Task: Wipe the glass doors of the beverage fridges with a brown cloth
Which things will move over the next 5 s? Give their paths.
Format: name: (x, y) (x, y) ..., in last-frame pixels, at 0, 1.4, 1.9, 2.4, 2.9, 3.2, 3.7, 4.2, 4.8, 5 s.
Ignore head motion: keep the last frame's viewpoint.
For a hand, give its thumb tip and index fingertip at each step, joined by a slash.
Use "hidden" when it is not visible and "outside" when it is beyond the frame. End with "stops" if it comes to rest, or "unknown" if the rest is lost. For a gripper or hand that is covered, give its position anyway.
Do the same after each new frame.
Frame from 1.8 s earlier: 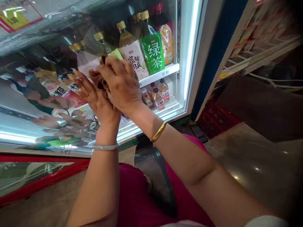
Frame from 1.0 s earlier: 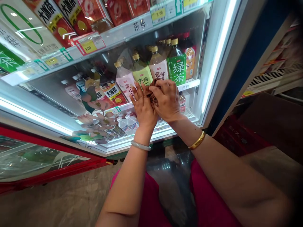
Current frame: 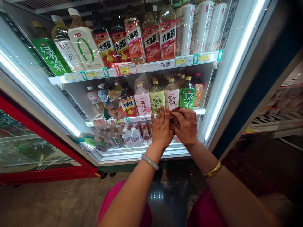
brown cloth: (175, 118) (195, 118) (198, 118) (196, 122) (200, 125) (193, 128) (193, 130) (185, 130) (170, 132) (172, 123)
left hand: (168, 123)/(168, 107) (187, 127)/(188, 110) (190, 128)/(191, 111) (187, 129)/(189, 112) (188, 133)/(189, 117) (186, 134)/(187, 120) (177, 136)/(177, 121) (178, 139)/(177, 126) (167, 135)/(163, 123) (164, 134)/(161, 120)
right hand: (175, 120)/(173, 113) (195, 121)/(193, 113) (200, 120)/(199, 111) (197, 123)/(195, 116) (202, 126)/(200, 119) (194, 129)/(192, 122) (194, 131)/(193, 123) (185, 131)/(184, 125) (169, 133)/(167, 127) (173, 124)/(170, 118)

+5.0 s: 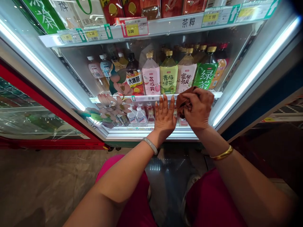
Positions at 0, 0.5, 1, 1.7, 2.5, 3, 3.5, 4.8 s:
brown cloth: (184, 102) (174, 100) (167, 102) (168, 110) (202, 132) (198, 139) (180, 142) (150, 141)
left hand: (173, 115)/(172, 98) (161, 116)/(161, 97) (154, 118)/(155, 102) (167, 125)/(164, 108) (192, 143)/(197, 133) (186, 144)/(192, 136) (174, 148)/(174, 137) (150, 146)/(145, 136)
right hand: (185, 104)/(183, 96) (174, 100)/(172, 94) (165, 103)/(165, 98) (168, 113)/(166, 108) (201, 135)/(199, 131) (200, 141)/(198, 138) (184, 145)/(181, 141) (152, 143)/(148, 145)

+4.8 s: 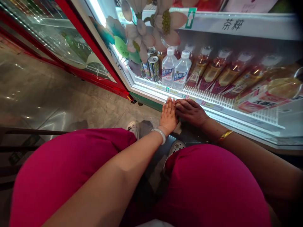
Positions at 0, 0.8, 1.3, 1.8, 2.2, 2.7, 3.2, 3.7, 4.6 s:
brown cloth: (180, 111) (163, 107) hidden hidden hidden (116, 65) (97, 60) (96, 44) outside
left hand: (177, 116)/(175, 101) (160, 106)/(160, 95) (147, 102)/(146, 93) (143, 100)/(139, 91) (138, 97)/(129, 88) (122, 76)/(108, 63) (120, 77)/(106, 65) (107, 61)/(86, 31) (139, 44)/outside
right hand: (182, 114)/(176, 114) (164, 109)/(163, 110) (145, 100)/(145, 101) (138, 97)/(135, 97) (136, 96)/(134, 97) (118, 75)/(113, 71) (101, 65)/(98, 62) (100, 52)/(98, 50) outside

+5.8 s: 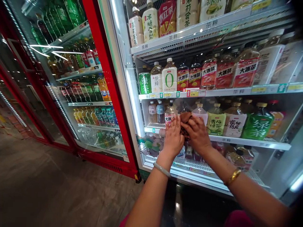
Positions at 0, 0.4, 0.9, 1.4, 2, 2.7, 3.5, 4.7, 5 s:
brown cloth: (186, 123) (196, 116) (207, 118) (208, 118) (205, 125) (221, 119) (222, 119) (215, 118) (214, 126)
left hand: (179, 134)/(180, 116) (194, 130)/(185, 115) (199, 131)/(191, 115) (192, 127)/(189, 114) (196, 130)/(196, 115) (230, 143)/(217, 118) (225, 126)/(227, 120) (216, 125)/(218, 121) (214, 131)/(219, 128)
right hand: (186, 130)/(182, 124) (196, 124)/(195, 115) (208, 125)/(207, 116) (206, 124)/(205, 116) (205, 129)/(202, 126) (217, 126)/(219, 115) (235, 121)/(238, 108) (234, 121)/(235, 109) (229, 121)/(235, 109)

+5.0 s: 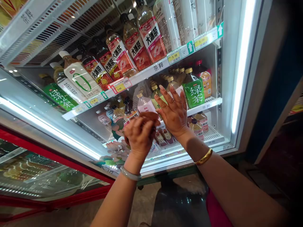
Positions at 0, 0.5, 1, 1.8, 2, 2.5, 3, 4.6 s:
brown cloth: (149, 121) (140, 114) (137, 108) (160, 110) (159, 105) (143, 121) hidden (149, 102)
left hand: (152, 127)/(152, 123) (147, 122)/(145, 117) (145, 115)/(141, 109) (162, 118)/(163, 114) (162, 115)/(163, 111) (168, 125)/(172, 124) unknown
right hand: (159, 110)/(155, 96) (159, 109)/(155, 96) (159, 109)/(155, 96) (175, 103)/(177, 85) (176, 103)/(178, 84) stops

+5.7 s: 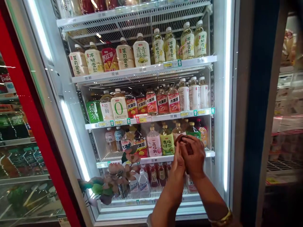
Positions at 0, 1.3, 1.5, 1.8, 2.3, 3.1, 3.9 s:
brown cloth: (182, 143) (157, 134) (157, 146) (155, 133) (146, 137) (155, 152) (157, 140)
left hand: (175, 153)/(179, 143) (157, 150)/(150, 135) (155, 151)/(148, 136) (148, 152)/(143, 137) (139, 151)/(136, 138) (141, 152)/(139, 142) (149, 153)/(147, 141)
right hand: (183, 142)/(183, 137) (161, 133)/(161, 130) (159, 146)/(158, 144) (158, 133)/(159, 131) (150, 135)/(149, 133) (160, 148)/(159, 145) (160, 139)/(160, 136)

